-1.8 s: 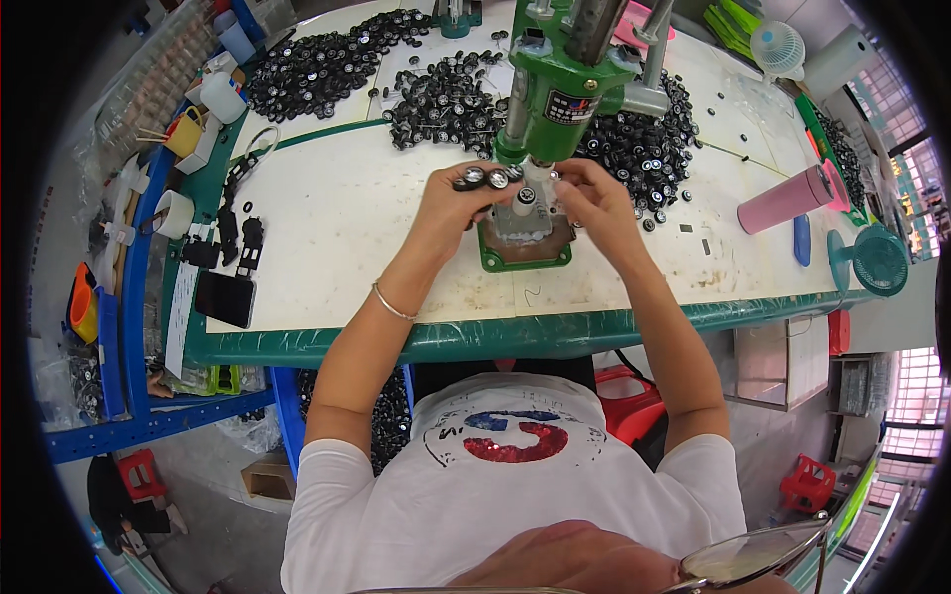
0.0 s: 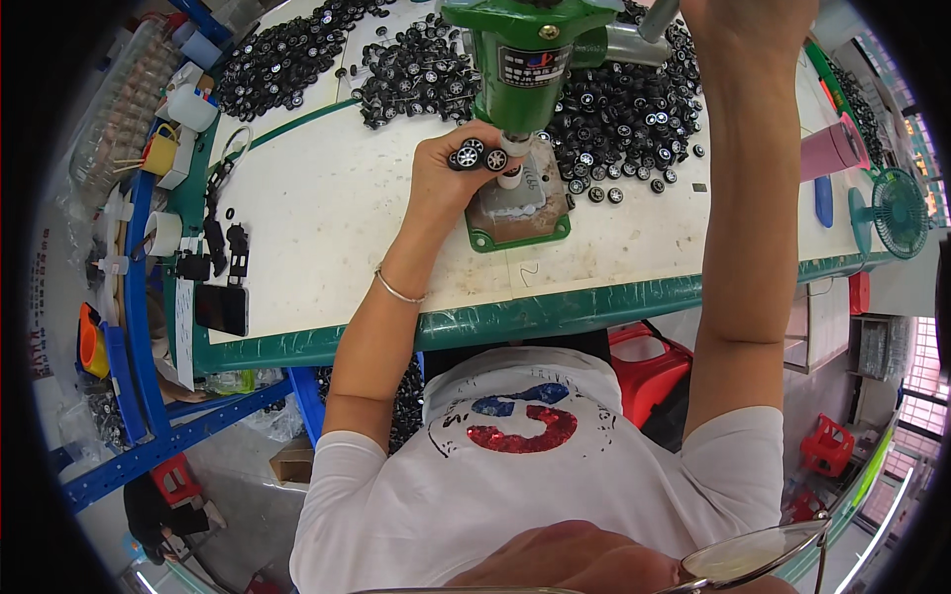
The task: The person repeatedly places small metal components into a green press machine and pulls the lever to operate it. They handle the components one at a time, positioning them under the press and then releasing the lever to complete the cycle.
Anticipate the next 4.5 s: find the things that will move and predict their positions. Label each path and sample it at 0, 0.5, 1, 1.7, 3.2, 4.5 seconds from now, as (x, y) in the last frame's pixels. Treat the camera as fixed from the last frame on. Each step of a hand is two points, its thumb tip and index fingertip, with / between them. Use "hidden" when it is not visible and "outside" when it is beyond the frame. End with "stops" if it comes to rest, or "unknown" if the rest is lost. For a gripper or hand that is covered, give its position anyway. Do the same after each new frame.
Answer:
metal press lever: (661, 15) (677, 31) outside outside outside (689, 30)
bunch of toy wheels on axles: (478, 156) (475, 163) (469, 143) (415, 124) (483, 147) (480, 158)
left hand: (509, 165)/(506, 148) (514, 171)/(508, 155) (499, 147)/(491, 130) (427, 132)/(423, 113) (519, 164)/(511, 131) (516, 167)/(506, 147)

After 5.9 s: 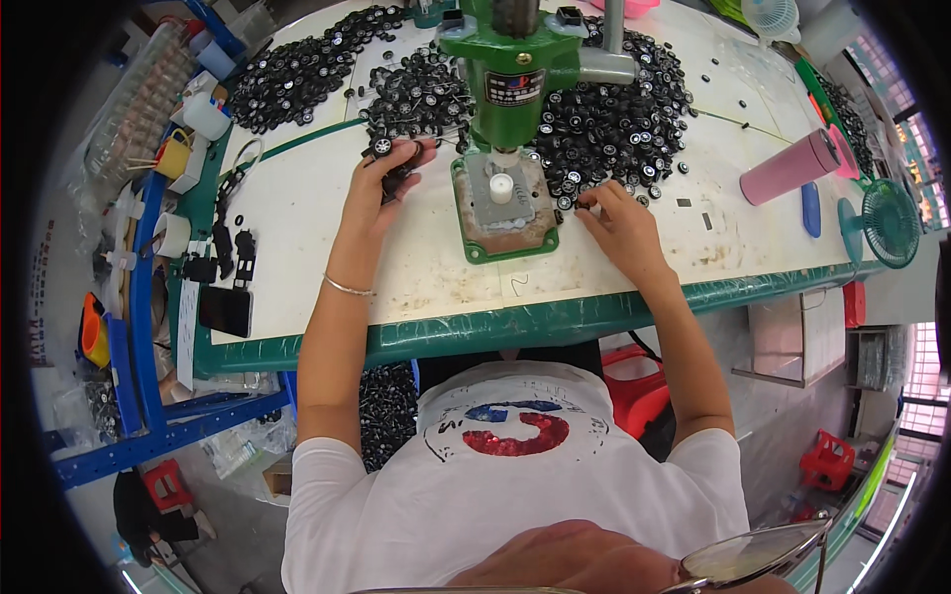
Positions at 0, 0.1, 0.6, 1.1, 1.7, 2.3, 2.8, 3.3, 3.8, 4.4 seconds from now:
bunch of toy wheels on axles: (394, 160) (405, 165) (423, 169) (473, 161) (469, 163) (471, 168) (475, 167) (470, 162) (362, 393) hidden
small black toy wheel: (580, 205) (565, 190) (500, 182) (501, 185) (499, 187) hidden hidden hidden hidden hidden
left hand: (409, 150)/(415, 139) (424, 159)/(430, 139) (451, 173)/(454, 159) (508, 175)/(502, 157) (506, 177)/(497, 162) (504, 183)/(494, 166) (513, 182)/(511, 163) (501, 173)/(497, 161) (383, 407)/(380, 397) (439, 262)/(442, 249)
right hand: (581, 215)/(585, 203) (566, 203)/(566, 185) (503, 197)/(501, 172) (620, 81)/(606, 70) unknown

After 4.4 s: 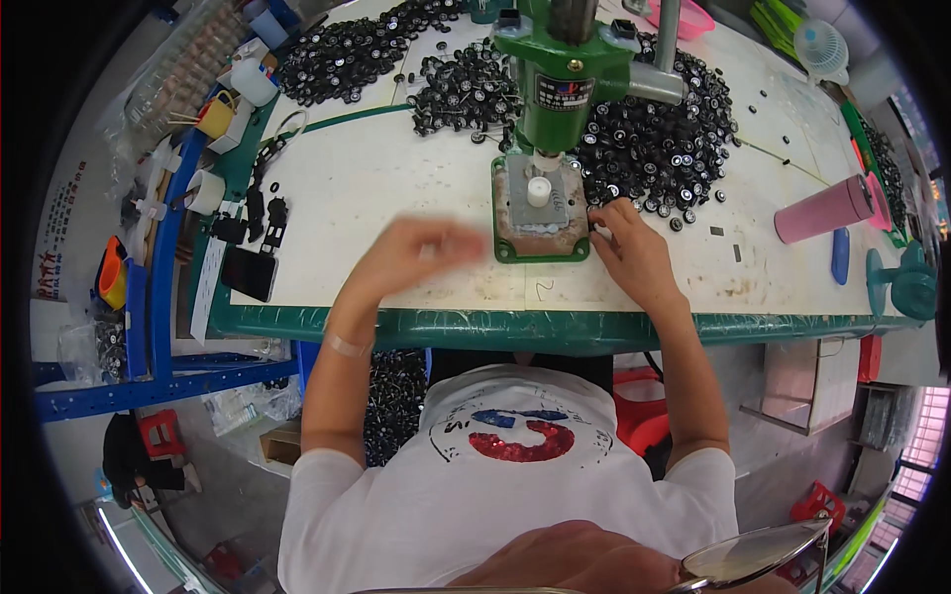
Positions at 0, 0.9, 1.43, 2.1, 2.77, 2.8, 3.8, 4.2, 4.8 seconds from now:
metal press lever: (667, 30) (667, 30) (667, 30) (667, 30) (638, 19) (651, 20) (596, 33) (654, 22) (670, 25)
bunch of toy wheels on axles: hidden (470, 166) (455, 185) (533, 169) (530, 169) (536, 168) (534, 176) (499, 151) (474, 136)
small black toy wheel: (593, 224) (595, 212) (542, 184) (541, 186) (535, 190) (540, 189) (540, 193) hidden hidden
left hand: (470, 255)/(475, 243) (471, 158)/(465, 147) (449, 186)/(450, 179) (538, 178)/(538, 168) (545, 178)/(546, 170) (550, 178)/(550, 170) (550, 187)/(549, 157) (503, 139)/(504, 130) (480, 142)/(476, 130)
right hand: (595, 239)/(597, 224) (604, 223)/(600, 211) (543, 192)/(542, 179) (544, 200)/(546, 174) outside outside unknown

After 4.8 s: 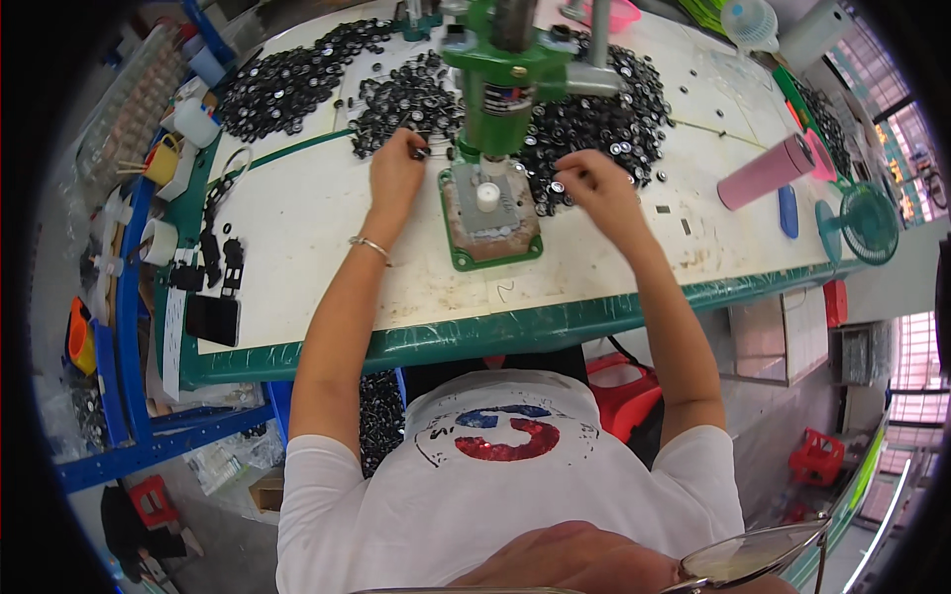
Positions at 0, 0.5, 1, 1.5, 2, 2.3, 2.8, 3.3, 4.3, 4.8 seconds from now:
metal press lever: (600, 30) (600, 30) (600, 30) (600, 30) (600, 30) (600, 30) (600, 30) (600, 30) (605, 38) (617, 50)
bunch of toy wheels on axles: (418, 151) (415, 154) (428, 174) (420, 179) (404, 175) (418, 175) (437, 183) (450, 177) (458, 179) (454, 184)
small black toy wheel: hidden hidden hidden hidden (542, 194) (512, 184) (483, 190) stops
left hand: (423, 156)/(419, 145) (434, 161)/(430, 143) (441, 182)/(441, 157) (429, 190)/(437, 165) (423, 179)/(418, 173) (450, 174)/(444, 165) (467, 183)/(459, 177) (483, 182)/(478, 175) (496, 184)/(494, 177) (492, 189)/(491, 181)
right hand: (563, 176)/(563, 166) (550, 218)/(548, 203) (544, 224)/(541, 210) (534, 257)/(534, 245) (558, 206)/(552, 192) (520, 195)/(512, 177) (495, 207)/(488, 189) (492, 205)/(495, 178) unknown

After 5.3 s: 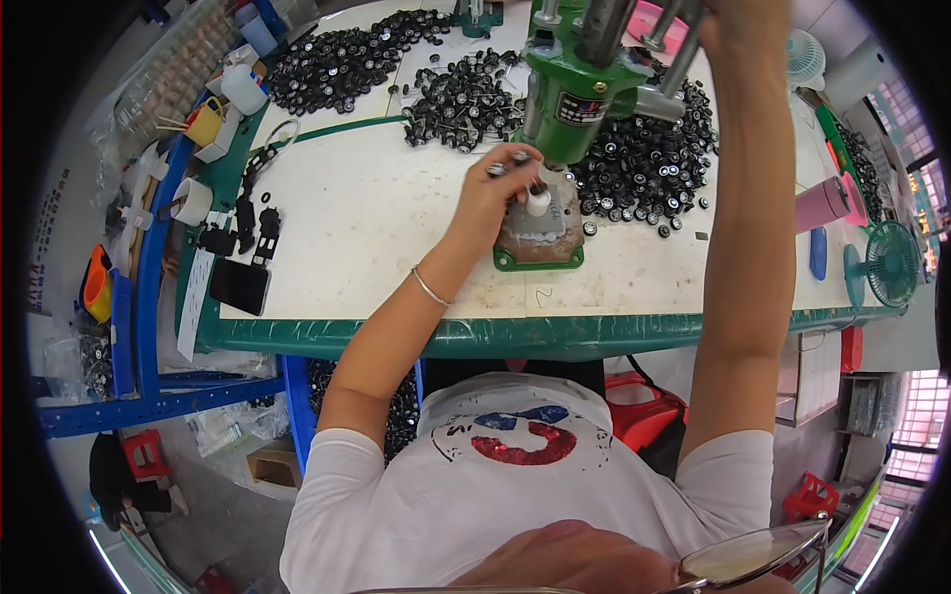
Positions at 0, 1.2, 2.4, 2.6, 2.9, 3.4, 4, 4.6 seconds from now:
metal press lever: (682, 56) (661, 61) (676, 53) (675, 63) (682, 67) (703, 91) (667, 55) (667, 55)
bunch of toy wheels on axles: (508, 165) (462, 162) (523, 174) (520, 178) (520, 179) (517, 181) (455, 150) (481, 156)
small black toy wheel: hidden (559, 196) (542, 198) (540, 201) (541, 200) (541, 200) hidden hidden
left hand: (528, 169)/(528, 157) (474, 164)/(477, 153) (553, 190)/(551, 177) (552, 190)/(548, 179) (549, 192)/(546, 178) (549, 199)/(546, 178) (488, 153)/(477, 149) (484, 164)/(490, 149)
right hand: outside (566, 194)/(560, 188) outside outside outside (829, 55)/(802, 98) outside/(678, 5) (592, 226)/(591, 215)

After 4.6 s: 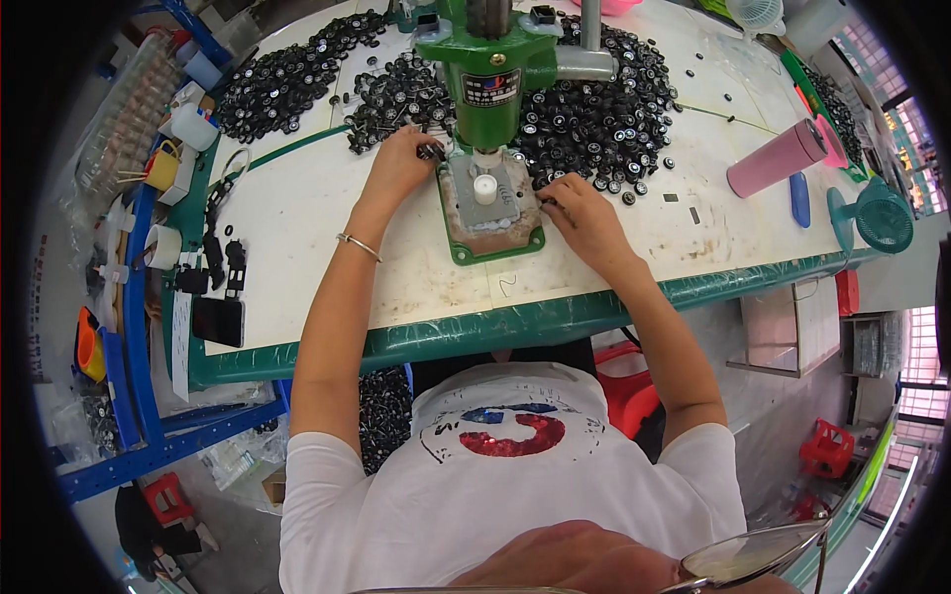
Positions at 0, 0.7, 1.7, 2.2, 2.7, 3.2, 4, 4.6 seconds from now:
metal press lever: (590, 24) (590, 24) (586, 12) (550, 22) (587, 12) (595, 9) stops
bunch of toy wheels on axles: (429, 151) (412, 165) (459, 170) (456, 176) (465, 167) (407, 151) (411, 171) (413, 176)
small black toy wheel: (544, 199) (489, 183) (489, 187) (486, 188) hidden hidden hidden hidden
small black toy wheel: hidden hidden hidden hidden hidden hidden (527, 170) (486, 180)
left hand: (433, 160)/(437, 143) (447, 170)/(444, 161) (496, 174)/(488, 166) (492, 179)/(485, 171) (494, 175)/(488, 151) (407, 156)/(414, 142) (443, 179)/(443, 172) (454, 179)/(455, 178)
right hand: (551, 205)/(548, 193) (489, 174)/(491, 177) unknown

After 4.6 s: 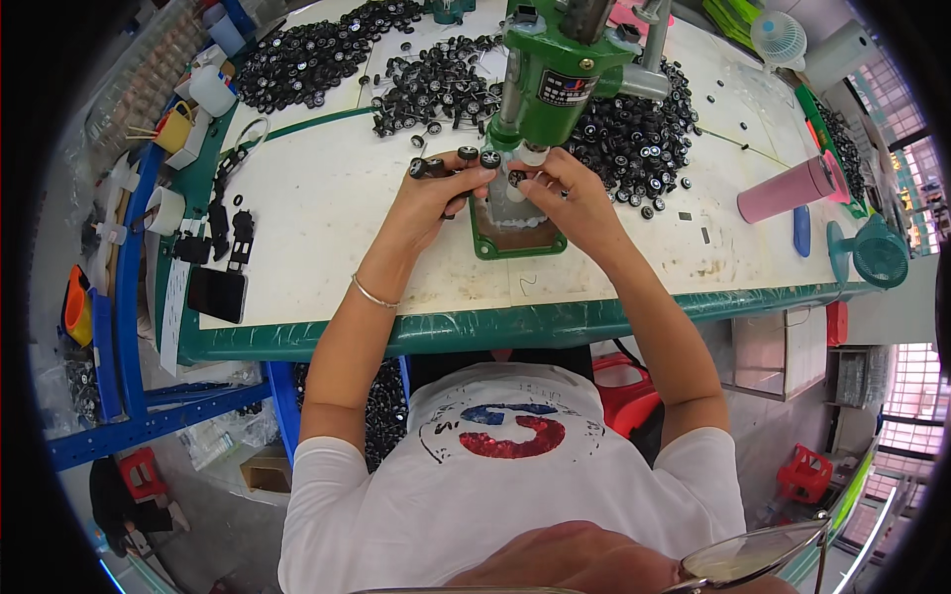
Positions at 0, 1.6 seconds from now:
metal press lever: (655, 33) (680, 46)
bunch of toy wheels on axles: (446, 165) (479, 162)
left hand: (487, 173)/(487, 172) (526, 176)/(523, 175)

